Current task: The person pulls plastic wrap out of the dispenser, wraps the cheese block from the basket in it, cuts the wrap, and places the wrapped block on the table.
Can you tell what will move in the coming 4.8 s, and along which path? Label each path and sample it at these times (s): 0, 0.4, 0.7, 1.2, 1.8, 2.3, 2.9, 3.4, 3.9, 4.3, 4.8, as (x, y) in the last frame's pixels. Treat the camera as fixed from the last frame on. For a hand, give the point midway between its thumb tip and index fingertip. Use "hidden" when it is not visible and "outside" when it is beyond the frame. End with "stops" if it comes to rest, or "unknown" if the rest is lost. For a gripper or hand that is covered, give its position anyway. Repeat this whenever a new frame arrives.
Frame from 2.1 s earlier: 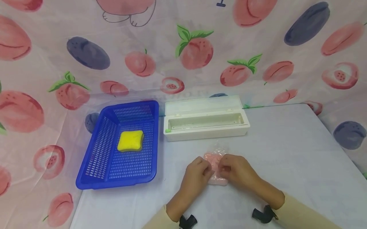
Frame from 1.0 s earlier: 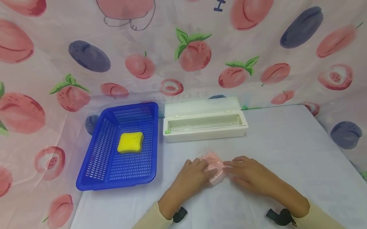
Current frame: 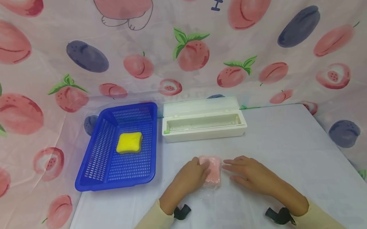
pink block wrapped in plastic: (209, 170) (210, 170) (209, 169) (211, 169) (211, 170) (212, 171) (214, 171) (213, 174) (216, 177) (227, 169) (255, 151)
left hand: (210, 167) (207, 166) (208, 179) (213, 181) (210, 171) (208, 179) (211, 179) (210, 170) (213, 170) (219, 159) (246, 150)
right hand: (227, 173) (220, 186) (218, 184) (218, 178) (212, 167) (215, 177) (217, 178) (217, 169) (220, 168) (232, 157) (263, 143)

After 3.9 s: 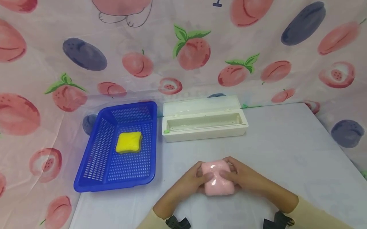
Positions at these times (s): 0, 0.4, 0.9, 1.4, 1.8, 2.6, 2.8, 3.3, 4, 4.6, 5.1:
pink block wrapped in plastic: (217, 178) (228, 169) (257, 151) (272, 143) stops
clear plastic wrap sheet: hidden hidden hidden hidden hidden hidden hidden hidden (198, 126) (200, 123) (201, 119)
left hand: (213, 170) (220, 160) (247, 150) (267, 149) (266, 149) (261, 151) (247, 149) (189, 127) (179, 130) (178, 118) (176, 110)
right hand: (220, 168) (233, 158) (265, 143) (283, 138) (282, 138) (282, 139) (281, 133) (228, 122) (216, 123) (221, 122) (228, 114)

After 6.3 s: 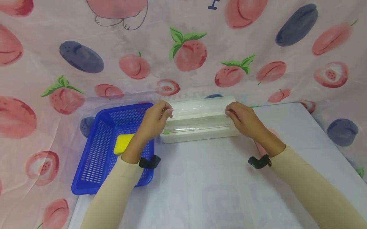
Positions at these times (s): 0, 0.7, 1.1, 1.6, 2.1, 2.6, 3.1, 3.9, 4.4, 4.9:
clear plastic wrap sheet: (199, 119) (198, 119) (199, 120) (202, 119) (202, 120) (202, 122) (201, 123) (205, 128) (206, 132) (204, 138)
left hand: (172, 110) (168, 110) (168, 109) (172, 109) (169, 110) (168, 116) (166, 119) (170, 126) (165, 133) (160, 142)
right hand: (228, 113) (229, 113) (231, 114) (234, 116) (237, 116) (236, 117) (236, 118) (243, 126) (251, 135) (257, 142)

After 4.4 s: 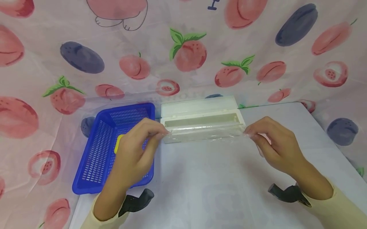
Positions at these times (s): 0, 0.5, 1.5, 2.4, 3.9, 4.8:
clear plastic wrap sheet: (206, 132) (204, 138) (206, 160) (211, 180) stops
left hand: (165, 133) (160, 142) (156, 186) outside (200, 197) (189, 192)
right hand: (251, 135) (256, 142) (266, 173) (252, 211) (230, 180) (237, 184)

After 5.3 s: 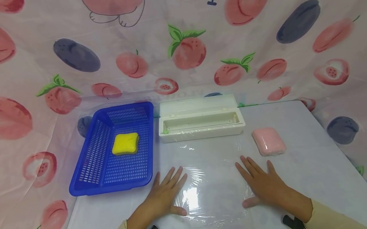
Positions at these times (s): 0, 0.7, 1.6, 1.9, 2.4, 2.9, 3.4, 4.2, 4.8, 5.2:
yellow cheese block: (126, 143) (126, 143) (126, 143) (126, 143) (125, 143) (126, 144) (124, 141) (164, 149) (208, 168) (211, 170)

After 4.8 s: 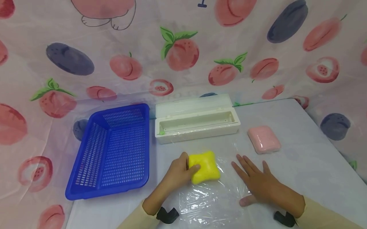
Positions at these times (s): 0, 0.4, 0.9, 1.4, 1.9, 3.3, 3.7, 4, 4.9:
clear plastic wrap sheet: (206, 179) (206, 179) (206, 179) (206, 179) (206, 179) (208, 178) (207, 173) (205, 163) (204, 162)
left hand: (195, 165) (199, 168) (200, 170) (199, 171) (200, 171) (184, 226) (180, 203) (175, 179) (187, 169)
right hand: (235, 183) (235, 183) (235, 183) (234, 183) (237, 182) (242, 201) (241, 190) (239, 177) (222, 168)

